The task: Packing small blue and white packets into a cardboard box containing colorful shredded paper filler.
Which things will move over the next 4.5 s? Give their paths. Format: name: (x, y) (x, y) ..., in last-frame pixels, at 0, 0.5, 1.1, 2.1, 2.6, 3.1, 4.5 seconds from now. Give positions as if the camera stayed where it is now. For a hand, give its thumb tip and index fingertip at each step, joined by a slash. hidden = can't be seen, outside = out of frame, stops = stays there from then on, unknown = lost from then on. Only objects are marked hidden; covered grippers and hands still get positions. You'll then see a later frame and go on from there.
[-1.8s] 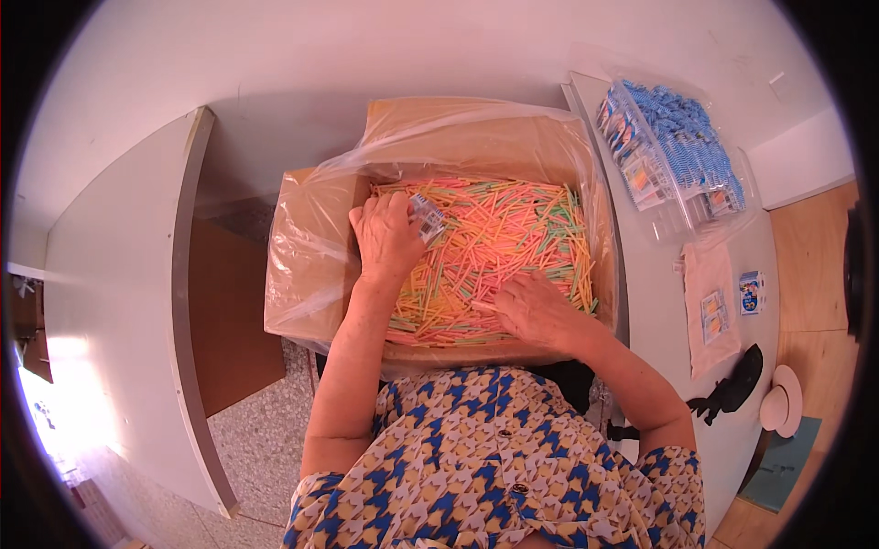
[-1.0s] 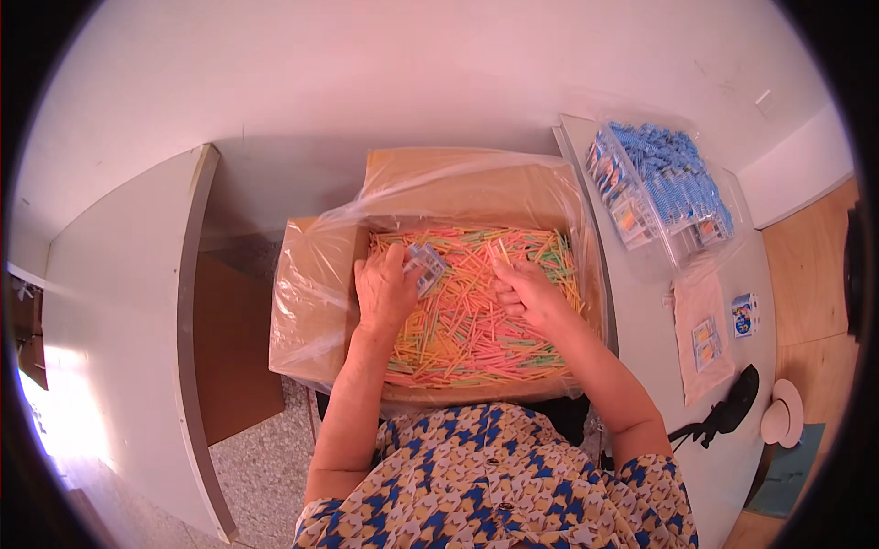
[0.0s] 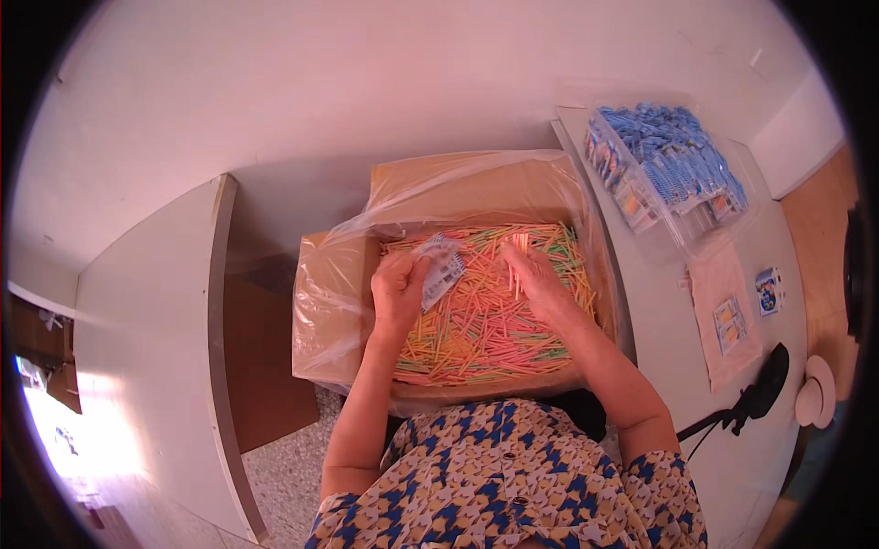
small blue and white packet: (439, 269) (507, 266) (513, 273) (514, 265) (508, 270) (508, 261) (489, 255)
bunch of colorful thin sticks: (518, 261) (573, 248) (550, 245) (546, 241) (537, 247) hidden hidden
left hand: (425, 260)/(428, 257) (493, 271)/(498, 268) (502, 282)/(506, 276) (500, 274)/(504, 267) (498, 273)/(502, 269) (493, 267)/(503, 267) (471, 259)/(483, 254)
right hand: (508, 243)/(506, 268) (553, 233)/(558, 251) (517, 241)/(534, 254) (538, 220)/(510, 223) (516, 239)/(501, 230) (531, 240)/(514, 223) (543, 281)/(556, 282)

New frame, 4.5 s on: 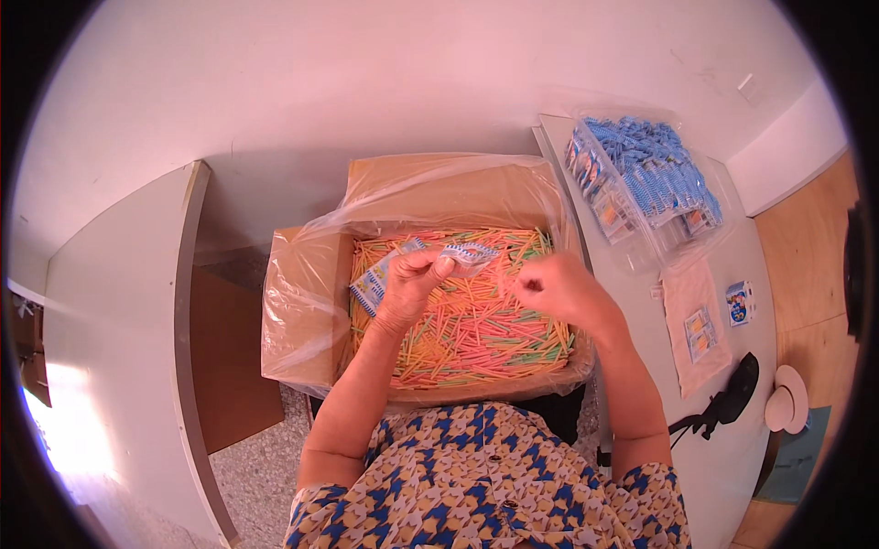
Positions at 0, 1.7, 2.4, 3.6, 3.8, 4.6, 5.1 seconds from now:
small blue and white packet: (467, 258) (482, 267) (435, 238) (470, 271) (473, 276) (451, 287) (705, 341)
left hand: (449, 261)/(461, 257) (481, 293)/(487, 278) (444, 251)/(446, 243) (471, 284)/(476, 273) (476, 289)/(482, 277) (461, 305)/(466, 295) (406, 276)/(398, 256)
right hand: (520, 286)/(533, 287) (495, 260)/(496, 230) (465, 335)/(474, 333) (506, 261)/(512, 252) (497, 267)/(502, 261) (503, 297)/(503, 272) (717, 344)/(723, 333)

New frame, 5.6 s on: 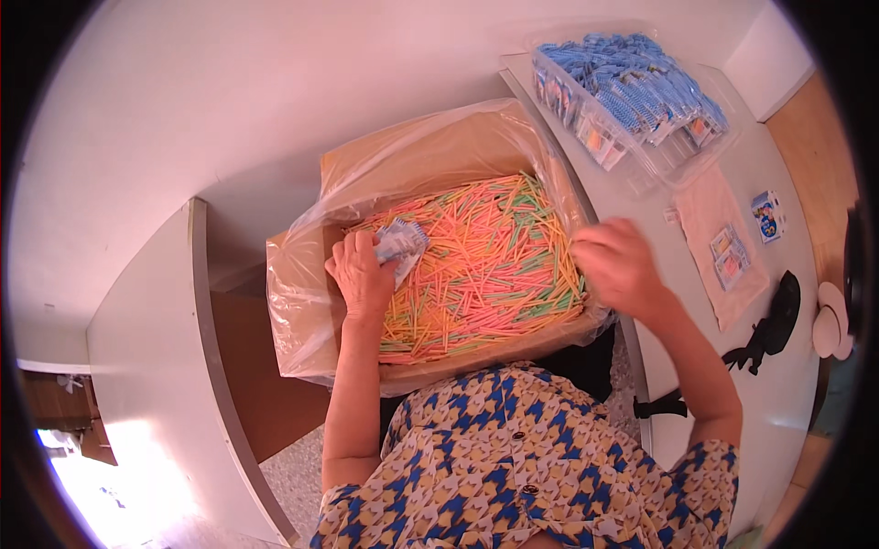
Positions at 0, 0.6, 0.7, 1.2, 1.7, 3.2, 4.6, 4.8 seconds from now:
small blue and white packet: (400, 243) (398, 209) (390, 207) (388, 211) (389, 213) (394, 217) (482, 276) (485, 270)
bunch of colorful thin sticks: hidden hidden hidden hidden hidden (486, 207) (479, 227) (481, 227)
left hand: (393, 261)/(375, 240) (401, 233)/(405, 230) (391, 220)/(391, 223) (387, 223)/(393, 222) (386, 225)/(389, 224) (390, 229)/(390, 224) (474, 282)/(481, 270) (477, 281)/(481, 266)
right hand: (588, 257)/(583, 245) (450, 247)/(457, 225) (458, 257)/(465, 232) (462, 211)/(456, 199) (465, 214)/(461, 205) (474, 206)/(479, 213) (457, 229)/(441, 240) (458, 234)/(450, 222)

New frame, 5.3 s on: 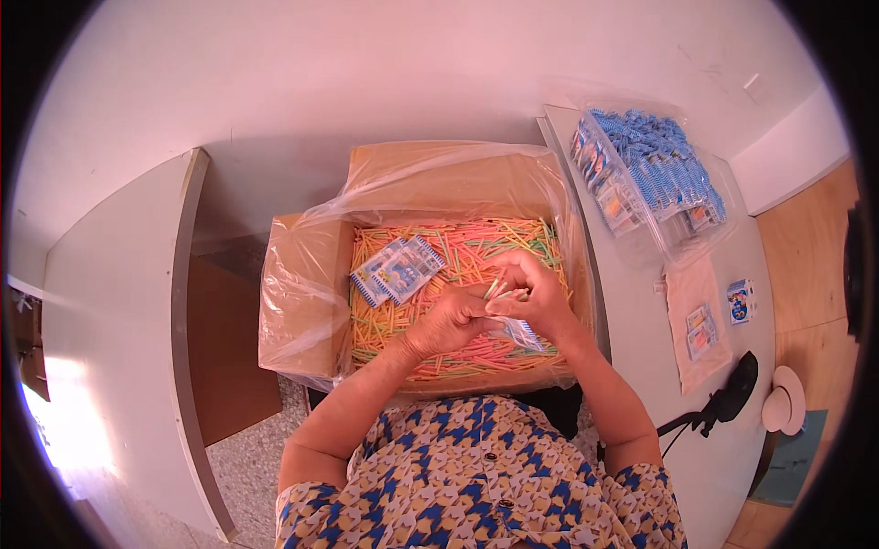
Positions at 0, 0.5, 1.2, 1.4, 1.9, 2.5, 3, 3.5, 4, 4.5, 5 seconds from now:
small blue and white packet: (514, 329) (500, 297) (495, 288) (495, 290) (493, 284) (496, 280) (705, 326) stops
small blue and white packet: (408, 268) (408, 268) (408, 268) (408, 268) (408, 268) (408, 268) (408, 268) (408, 268) (408, 268) (408, 246) (408, 238)
bunch of colorful thin sticks: (503, 291) (542, 296) (536, 288) (526, 277) (527, 267) hidden hidden hidden hidden hidden hidden
left hand: (499, 327)/(509, 314) (492, 300)/(499, 291) (479, 290)/(484, 279) (480, 293)/(489, 278) (475, 290)/(484, 276) (471, 280)/(478, 285) (389, 277)/(383, 239) (393, 273)/(387, 248) (386, 247)/(384, 250) (387, 246)/(389, 239) (392, 236)/(390, 234)
right hand: (488, 297)/(490, 278) (527, 301)/(541, 306) (527, 259)/(532, 274) (516, 250)/(523, 260) (520, 241)/(530, 255) (494, 279)/(508, 256) (707, 325)/(710, 317) (580, 299)/(583, 295) (458, 258)/(473, 247) (467, 321)/(486, 283) (471, 329)/(493, 287)

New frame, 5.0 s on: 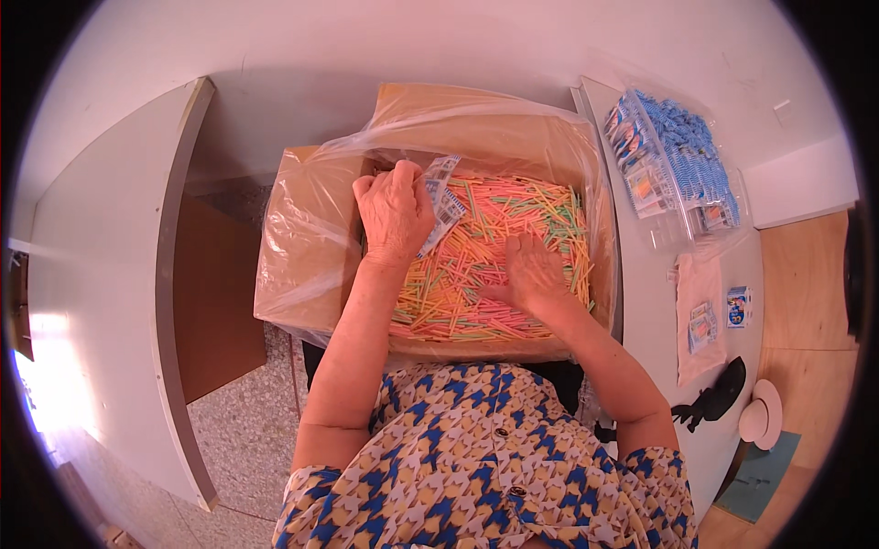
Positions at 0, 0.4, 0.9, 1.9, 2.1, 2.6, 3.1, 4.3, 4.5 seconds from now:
small blue and white packet: (438, 184) (441, 184) (435, 180) (448, 186) (452, 190) (466, 197) (488, 227) (502, 243) (508, 249)
bunch of colorful thin sticks: hidden hidden (528, 232) (518, 193) (525, 184) (539, 315) (555, 289) (569, 242) (550, 228)
left hand: (418, 180)/(416, 178) (421, 183)/(419, 178) (415, 181)/(411, 178) (425, 182)/(421, 178) (431, 186)/(427, 182) (452, 194)/(459, 184) (473, 214)/(478, 219) (490, 244)/(495, 237) (497, 250)/(503, 243)
right hand: (486, 290)/(514, 249) (489, 280)/(504, 264) (515, 226)/(514, 235) (504, 162)/(507, 179) (510, 165)/(519, 191) (528, 287)/(530, 320) (537, 274)/(543, 299) (557, 205)/(549, 235) (535, 195)/(537, 225)

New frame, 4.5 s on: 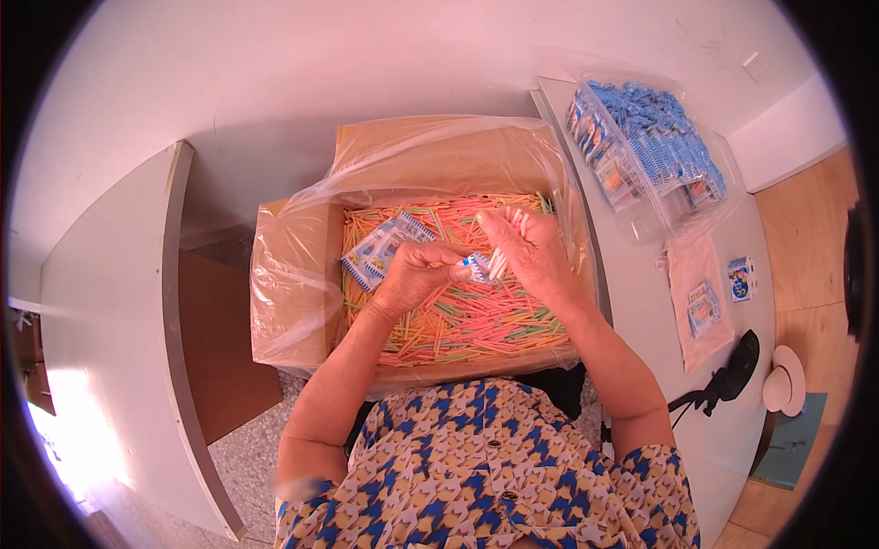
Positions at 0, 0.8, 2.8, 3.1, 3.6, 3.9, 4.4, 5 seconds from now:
small blue and white packet: (479, 268) (477, 248) (456, 223) (454, 222) (476, 248) (475, 250) (464, 247) (680, 292)
left hand: (466, 271)/(472, 263) (462, 256)/(466, 250) (438, 224)/(451, 231) (434, 224)/(447, 228) (455, 248)/(465, 248) (458, 250)/(468, 250) (454, 251)/(464, 253) (414, 248)/(417, 235)
right hand: (486, 216)/(494, 243) (469, 225)/(483, 243) (450, 298)/(446, 292) (463, 306)/(463, 301) (509, 228)/(509, 226) (491, 236)/(493, 233) (479, 252)/(480, 220) (681, 294)/(686, 280)

